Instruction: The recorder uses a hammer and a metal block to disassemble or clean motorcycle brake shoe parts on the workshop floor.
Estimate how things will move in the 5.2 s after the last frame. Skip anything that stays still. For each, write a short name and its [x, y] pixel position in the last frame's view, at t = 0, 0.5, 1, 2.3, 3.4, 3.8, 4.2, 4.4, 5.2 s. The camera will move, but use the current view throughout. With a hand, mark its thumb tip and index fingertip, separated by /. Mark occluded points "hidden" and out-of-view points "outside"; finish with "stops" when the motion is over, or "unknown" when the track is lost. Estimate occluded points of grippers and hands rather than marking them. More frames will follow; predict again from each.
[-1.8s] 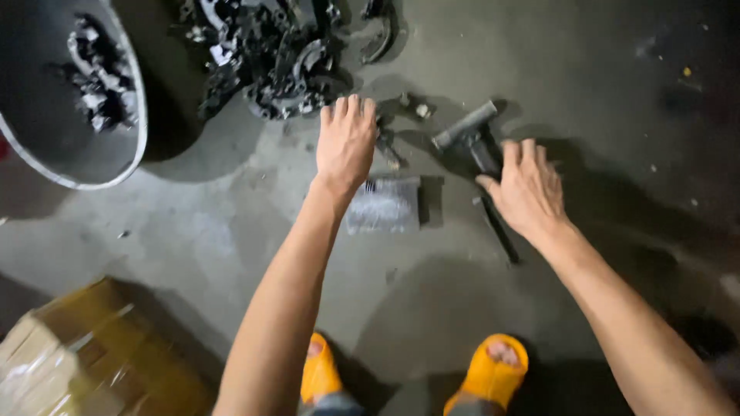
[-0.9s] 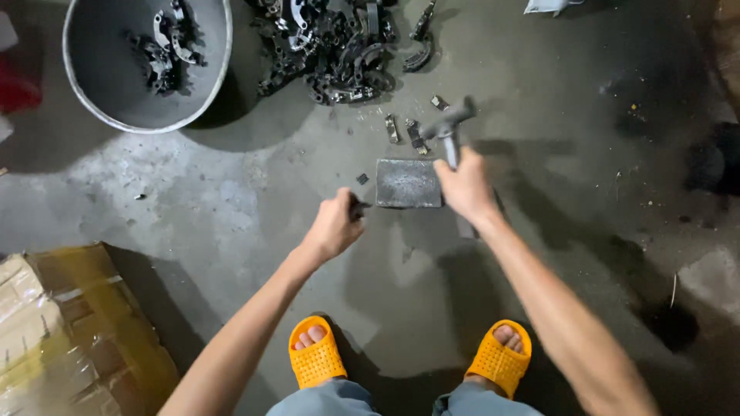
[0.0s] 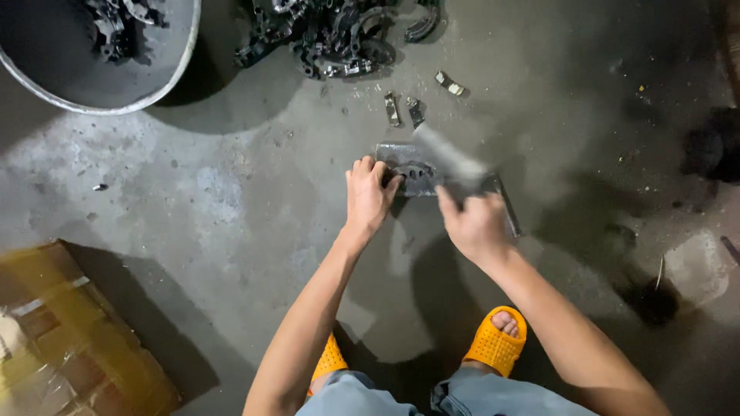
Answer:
metal hammer: [460, 176] [464, 178] [496, 93] [467, 150] [460, 134] [453, 137] [428, 162] [454, 127] [445, 163]
curved black brake shoe: [409, 174] [413, 171] [263, 101] hidden hidden hidden hidden hidden hidden
curved black brake shoe: hidden hidden hidden [408, 163] [408, 171] [404, 171] [401, 179] [397, 180] [399, 172]
left hand: [402, 181]/[386, 177] [405, 182]/[390, 177] [270, 97]/[267, 110] [398, 183]/[393, 163] [400, 178]/[387, 175] [397, 183]/[382, 184] [396, 183]/[383, 182] [393, 187]/[384, 181] [394, 179]/[386, 173]
right hand: [437, 194]/[459, 197] [450, 190]/[463, 209] [489, 132]/[517, 115] [462, 170]/[473, 180] [448, 168]/[470, 169] [442, 173]/[461, 169] [430, 186]/[445, 181] [438, 159]/[462, 164] [439, 184]/[456, 188]

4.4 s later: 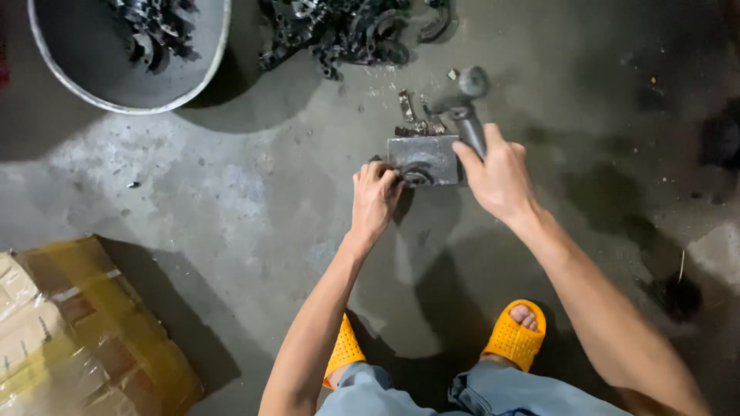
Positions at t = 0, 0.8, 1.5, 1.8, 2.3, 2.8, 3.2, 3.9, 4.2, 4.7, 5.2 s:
metal hammer: [466, 118] [458, 156] [485, 96] [480, 94] [468, 94] [489, 127] [492, 115] [481, 155] [487, 127] stops
curved black brake shoe: [410, 176] [413, 167] [213, 79] hidden hidden hidden hidden hidden hidden hidden hidden
curved black brake shoe: hidden hidden hidden [274, 65] [303, 82] [397, 165] [420, 164] [411, 172] [250, 81] hidden hidden
left hand: [407, 182]/[398, 176] [408, 174]/[400, 168] [228, 97]/[234, 113] [283, 80]/[271, 66] [302, 81]/[300, 82] [393, 164]/[379, 160] [414, 169]/[402, 160] [405, 176]/[390, 176] [256, 103]/[258, 116] [356, 44]/[349, 35] [349, 120]/[351, 124]
right hand: [450, 149]/[475, 155] [452, 177]/[469, 181] [475, 124]/[494, 121] [474, 118]/[502, 106] [470, 118]/[496, 104] [480, 147]/[487, 165] [477, 143]/[490, 148] [470, 165]/[489, 182] [476, 147]/[493, 147] [473, 140]/[498, 134] [477, 150]/[486, 166]

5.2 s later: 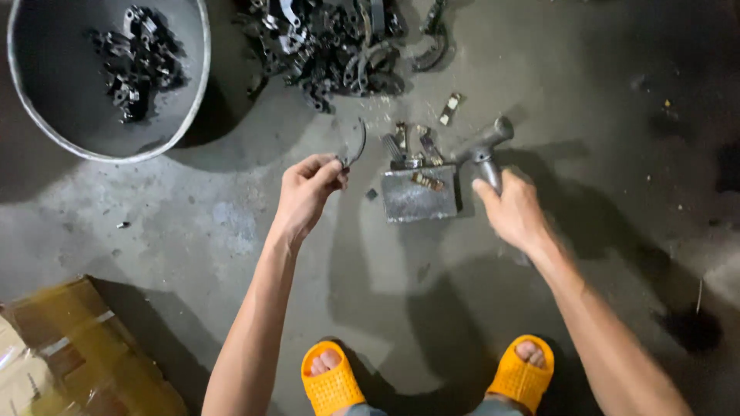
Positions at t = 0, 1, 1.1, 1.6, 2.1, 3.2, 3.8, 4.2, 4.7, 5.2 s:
metal hammer: [486, 159] [466, 199] [445, 191] [467, 163] [474, 170] [467, 195] [474, 193] [461, 184] [444, 180] [466, 171]
curved black brake shoe: [354, 146] [420, 198] [417, 204] [413, 190] [410, 195] [416, 215] [408, 197] [406, 192] [405, 195] [402, 197]
left hand: [341, 164]/[343, 166] [410, 203]/[398, 197] [411, 207]/[399, 201] [404, 207]/[391, 203] [403, 201]/[387, 199] [418, 230]/[413, 200] [419, 218]/[404, 207] [412, 215]/[401, 204] [412, 218]/[403, 211] [405, 226]/[400, 217]
right hand: [477, 187]/[487, 201] [455, 219]/[466, 214] [445, 227]/[465, 208] [449, 214]/[469, 204] [457, 206]/[478, 208] [464, 218]/[479, 232] [467, 221]/[482, 229] [450, 213]/[470, 215] [437, 207]/[454, 206] [452, 196]/[473, 200]

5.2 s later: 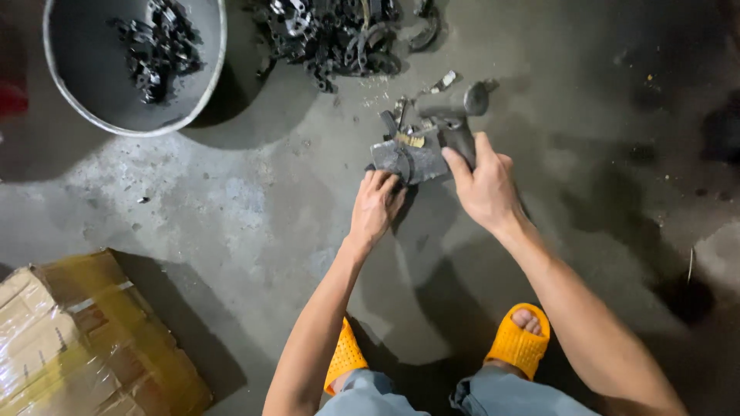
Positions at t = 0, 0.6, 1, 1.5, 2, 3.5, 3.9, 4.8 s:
metal hammer: [458, 131] [453, 111] [445, 103] [454, 92] [446, 117] [443, 146] [457, 137] [444, 108]
curved black brake shoe: hidden hidden hidden [395, 114] [403, 152] [383, 153] [396, 156] [397, 154]
left hand: [405, 193]/[400, 184] [258, 84]/[224, 55] [380, 58]/[368, 41] [389, 121]/[380, 105] [400, 173]/[387, 160] [384, 177]/[378, 181] [391, 161]/[387, 177] [402, 178]/[390, 169]
right hand: [446, 154]/[466, 159] [464, 138]/[484, 124] [466, 130]/[482, 125] [461, 139]/[476, 137] [453, 144]/[465, 150] [437, 169]/[451, 174] [452, 161]/[463, 173] [441, 144]/[457, 146]

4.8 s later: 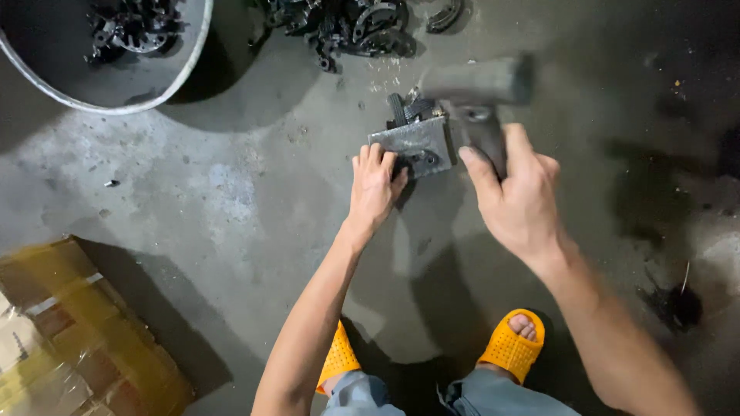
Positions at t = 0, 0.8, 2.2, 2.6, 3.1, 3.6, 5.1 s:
metal hammer: [480, 116] [502, 137] [596, 146] [579, 156] [599, 165] [617, 170] [612, 174]
steel chisel: hidden hidden [502, 193] [502, 112] [501, 124] stops
curved black brake shoe: [414, 161] [414, 167] [502, 152] stops
left hand: [406, 174]/[395, 164] [408, 178]/[398, 164] [480, 187]/[499, 171] [487, 147]/[490, 143] [499, 135]/[499, 132] [495, 135]/[499, 135] [503, 132]/[497, 135]
right hand: [465, 151]/[483, 155] [492, 168]/[508, 158] [503, 212]/[510, 206] [574, 142]/[584, 140] [569, 173]/[575, 180] [586, 176]/[587, 189] [580, 181]/[573, 196]

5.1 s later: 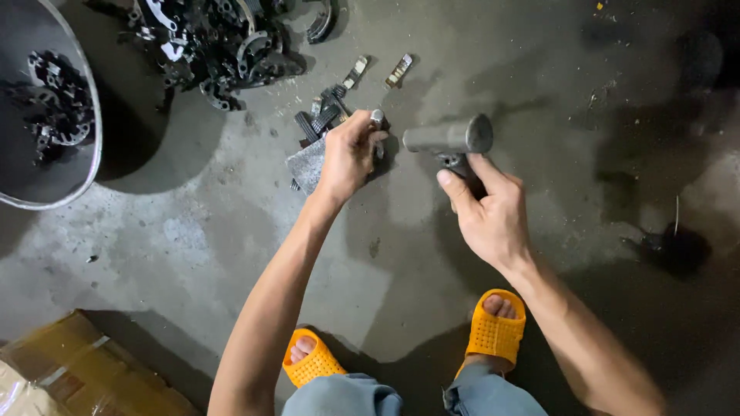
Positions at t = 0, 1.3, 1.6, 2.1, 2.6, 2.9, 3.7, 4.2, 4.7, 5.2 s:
metal hammer: [457, 159] [469, 168] [469, 175] [495, 147] [573, 90] [509, 116] [473, 145] [498, 118] [493, 130] [493, 130]
steel chisel: [375, 125] [371, 118] [398, 127] [423, 128] [421, 130] [412, 132] [398, 146] [375, 213] [361, 220] [347, 210]
curved black brake shoe: [380, 155] [380, 155] [380, 155] [380, 155] [380, 155] [380, 155] [380, 155] [380, 155] [339, 177] [292, 217]
left hand: [387, 131]/[379, 136] [388, 128]/[385, 129] [403, 140]/[397, 139] [413, 142]/[412, 139] [404, 142]/[409, 138] [407, 146]/[401, 143] [390, 165]/[389, 160] [371, 231]/[367, 223] [351, 236]/[351, 227] [369, 211]/[353, 192]
right hand: [441, 170]/[443, 186] [456, 185]/[459, 165] [460, 190]/[462, 171] [476, 164]/[474, 153] [533, 117]/[535, 107] [493, 132]/[493, 120] [458, 164]/[465, 147] [483, 145]/[490, 116] [375, 177]/[373, 158] [379, 172]/[380, 164]

